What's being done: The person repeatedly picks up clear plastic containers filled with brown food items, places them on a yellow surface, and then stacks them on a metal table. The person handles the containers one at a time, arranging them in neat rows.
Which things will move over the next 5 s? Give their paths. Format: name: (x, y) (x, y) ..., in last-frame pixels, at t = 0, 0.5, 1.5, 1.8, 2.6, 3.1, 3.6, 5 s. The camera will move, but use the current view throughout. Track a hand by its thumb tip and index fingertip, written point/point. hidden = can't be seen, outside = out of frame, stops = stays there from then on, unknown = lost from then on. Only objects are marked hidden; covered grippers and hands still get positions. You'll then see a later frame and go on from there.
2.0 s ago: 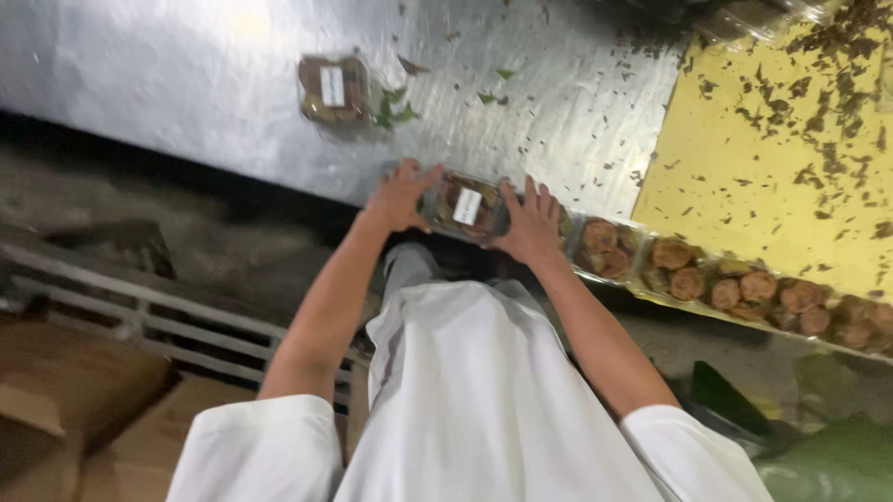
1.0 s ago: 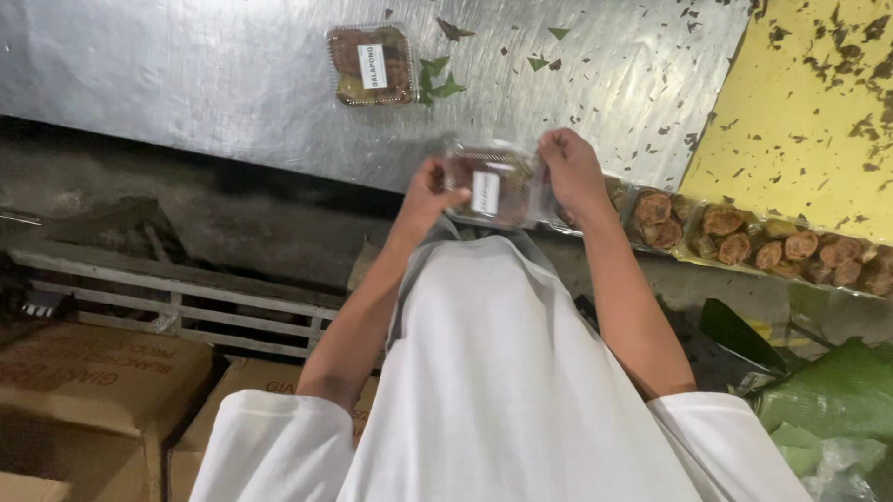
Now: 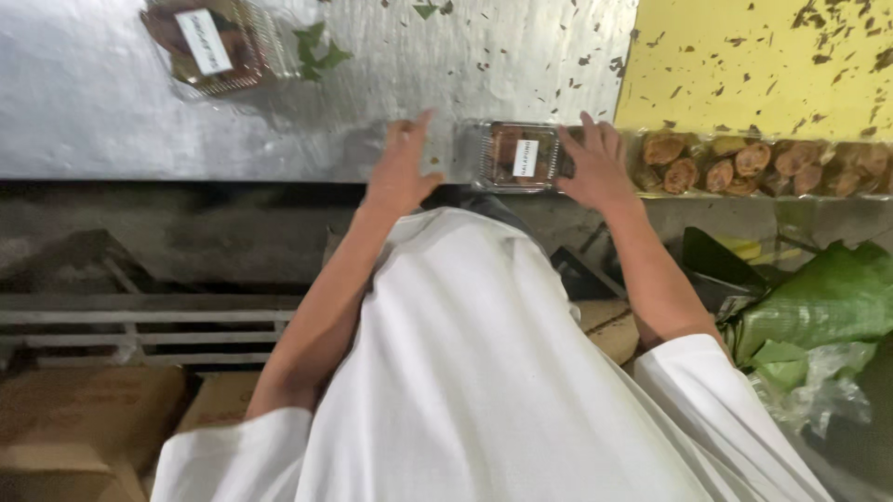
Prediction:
clear labeled box of brown cakes: (519, 155) (502, 153) (348, 112) (353, 108) (353, 108) (353, 108) hidden hidden
clear labeled box of brown cakes: (589, 160) (589, 160) (591, 157) (586, 156) (582, 156) (496, 152) (348, 106) (361, 103)
left hand: (440, 179)/(427, 114) (462, 190)/(467, 114) (332, 108)/(307, 101) (464, 169)/(453, 121) (559, 179)/(519, 123) (457, 148)/(434, 118) (305, 92)/(266, 79) (591, 195)/(601, 120)
right hand: (560, 183)/(562, 126) (542, 138)/(543, 120) (493, 182)/(502, 150) (622, 186)/(630, 140) (612, 121)/(610, 115) (582, 124)/(585, 122) (617, 189)/(617, 159) (651, 187)/(666, 120)

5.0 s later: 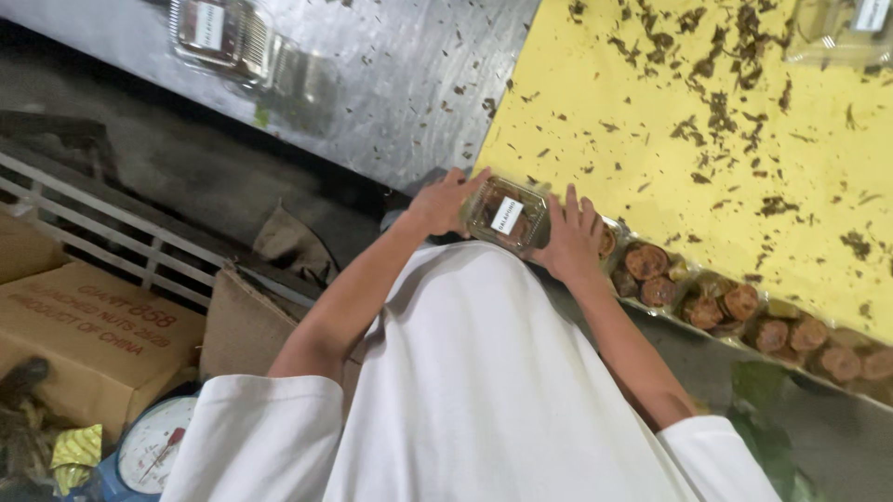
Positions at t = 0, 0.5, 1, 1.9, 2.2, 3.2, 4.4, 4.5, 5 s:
clear labeled box of brown cakes: (505, 215) (512, 214) (519, 217) (509, 215) (512, 214) (400, 135) (384, 134) stops
clear labeled box of brown cakes: (596, 240) (596, 240) (596, 240) (596, 240) (596, 240) (596, 240) (576, 250) (573, 250) (437, 188)
left hand: (467, 240)/(489, 169) (485, 242)/(483, 157) (506, 242)/(504, 169) (466, 239)/(487, 167) (476, 231)/(493, 160) (399, 125)/(384, 111) (538, 274)/(536, 202) (546, 265)/(536, 210) (422, 181)/(406, 154)
right hand: (526, 256)/(553, 195) (556, 192)/(564, 189) (566, 237)/(571, 206) (522, 257)/(561, 195) (557, 199)/(563, 187) (479, 205)/(507, 176) (616, 233)/(621, 226) (617, 236)/(619, 233) (533, 249)/(566, 237)

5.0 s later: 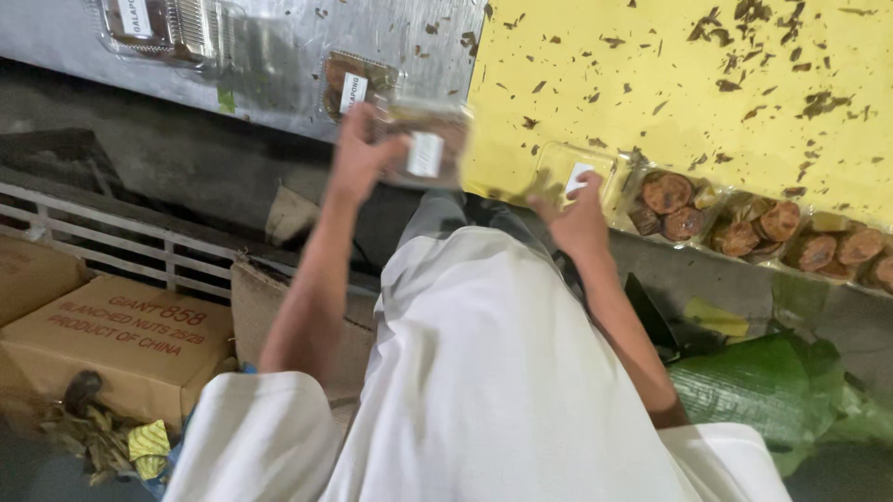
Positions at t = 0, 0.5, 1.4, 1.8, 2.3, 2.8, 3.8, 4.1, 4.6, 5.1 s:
clear labeled box of brown cakes: (423, 146) (344, 94) stops
clear labeled box of brown cakes: (670, 206) (672, 215) (673, 210) (673, 215) (669, 210) (670, 211) (527, 153) (515, 143) (518, 144) (518, 132)
left hand: (408, 139)/(386, 112) (308, 81)/(267, 43) (604, 244)/(626, 164) (603, 241)/(627, 165) (600, 236)/(622, 156) (611, 223)/(616, 145) (503, 180)/(482, 135) (493, 178)/(489, 135) (486, 181)/(480, 98) (469, 169)/(441, 122)
right hand: (541, 193)/(577, 174) (706, 254)/(737, 216) (668, 254)/(703, 177) (668, 254)/(702, 180) (688, 200)/(687, 169) (700, 165)/(710, 156) (563, 124)/(559, 95) (564, 166)/(556, 94) (554, 181)/(563, 94) (588, 190)/(640, 136)

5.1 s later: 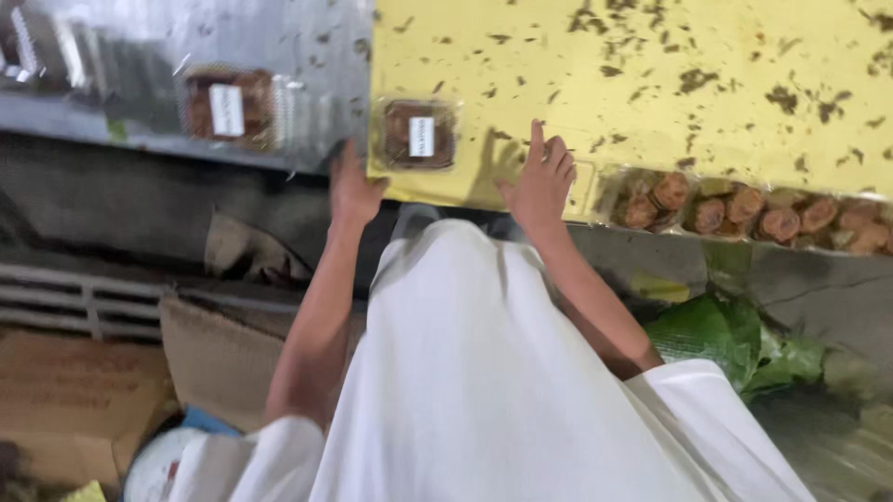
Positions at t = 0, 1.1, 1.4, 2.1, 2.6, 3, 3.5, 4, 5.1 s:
clear labeled box of brown cakes: (653, 201) (635, 192) (626, 196) (632, 197) (639, 197) (551, 189) (392, 136) (355, 129) (355, 129)
clear labeled box of brown cakes: (728, 211) (728, 211) (728, 211) (728, 211) (728, 211) (728, 211) (714, 210) (693, 204) (690, 212)
left hand: (388, 174)/(350, 131) (591, 225)/(603, 147) (583, 226)/(595, 154) (627, 205)/(595, 174) (635, 209)/(603, 166) (534, 185)/(504, 146) (366, 120)/(341, 104) (651, 232)/(668, 164) (675, 213)/(660, 179)
right hand: (504, 181)/(539, 125) (650, 237)/(664, 154) (637, 232)/(667, 154) (688, 175)/(686, 173) (686, 166)/(687, 164) (647, 161)/(649, 158) (717, 240)/(752, 196) (728, 224)/(746, 177) (735, 185)/(726, 190)

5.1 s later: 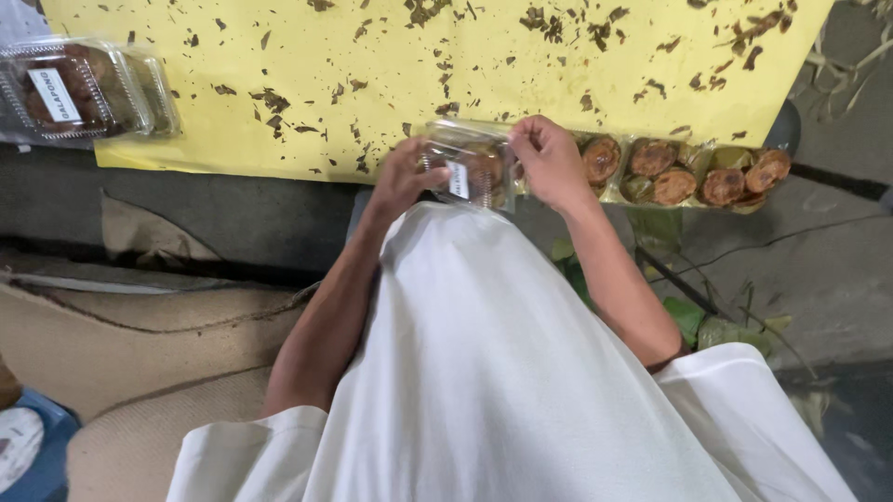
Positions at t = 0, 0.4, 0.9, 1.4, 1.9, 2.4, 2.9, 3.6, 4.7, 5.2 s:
clear labeled box of brown cakes: (467, 167) (294, 116) (266, 108) stops
clear labeled box of brown cakes: (589, 160) (589, 160) (542, 154) (542, 158) (542, 157) (471, 172) (400, 132) stops
clear labeled box of brown cakes: (661, 172) (661, 172) (661, 172) (661, 172) (661, 172) (661, 172) (619, 171) (628, 171) (628, 169) (638, 170)
left hand: (450, 169)/(443, 131) (274, 112)/(258, 104) (458, 183)/(461, 124) (503, 200)/(513, 109) (507, 204)/(508, 105) (456, 158)/(454, 119) (401, 137)/(375, 103) (556, 196)/(584, 120) (569, 205)/(549, 202) (585, 166)/(594, 157)
right hand: (511, 133)/(512, 140) (416, 162)/(436, 141) (593, 175)/(597, 133) (567, 204)/(594, 123) (596, 128)/(592, 119) (553, 143)/(547, 149) (651, 202)/(657, 159) (640, 198)/(648, 150) (649, 132)/(643, 129) (647, 132)/(648, 131)

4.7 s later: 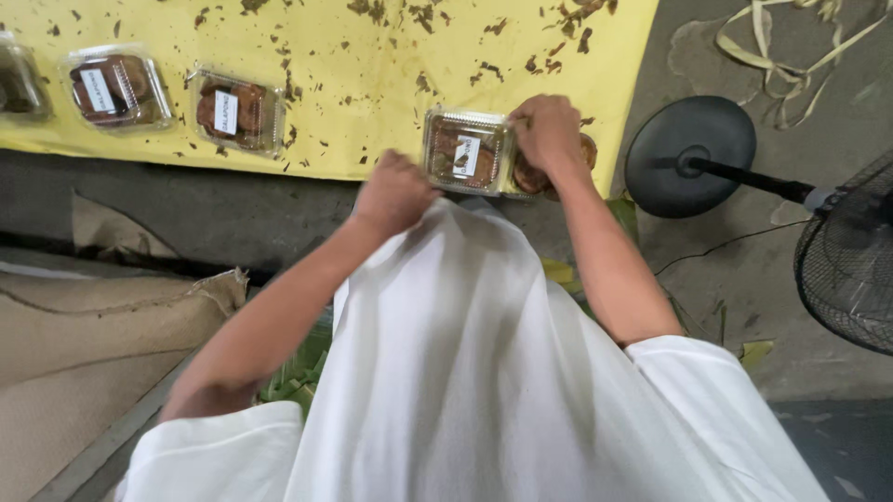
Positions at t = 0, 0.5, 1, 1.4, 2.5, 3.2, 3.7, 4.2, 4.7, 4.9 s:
clear labeled box of brown cakes: (467, 153) (467, 153) (469, 153) (449, 159) (201, 101) stops
clear labeled box of brown cakes: (555, 162) (555, 162) (555, 162) (555, 162) (545, 169) (536, 168) (531, 162) (419, 143) (388, 154) (282, 133)
left hand: (433, 195)/(415, 192) (441, 154)/(448, 145) (446, 148)/(451, 141) (449, 168)/(438, 128) (385, 128)/(370, 97) (498, 193)/(506, 123) (497, 188)/(510, 100) (379, 163)/(381, 92) (357, 183)/(353, 101) (246, 171)/(224, 91)
right hand: (515, 123)/(512, 121) (515, 123)/(518, 123) (516, 124)/(519, 124) (512, 133)/(514, 133) (591, 183)/(605, 141) (571, 199)/(583, 141) (559, 205)/(579, 132) (466, 183)/(471, 102) (435, 194)/(453, 109) (343, 154)/(371, 83)

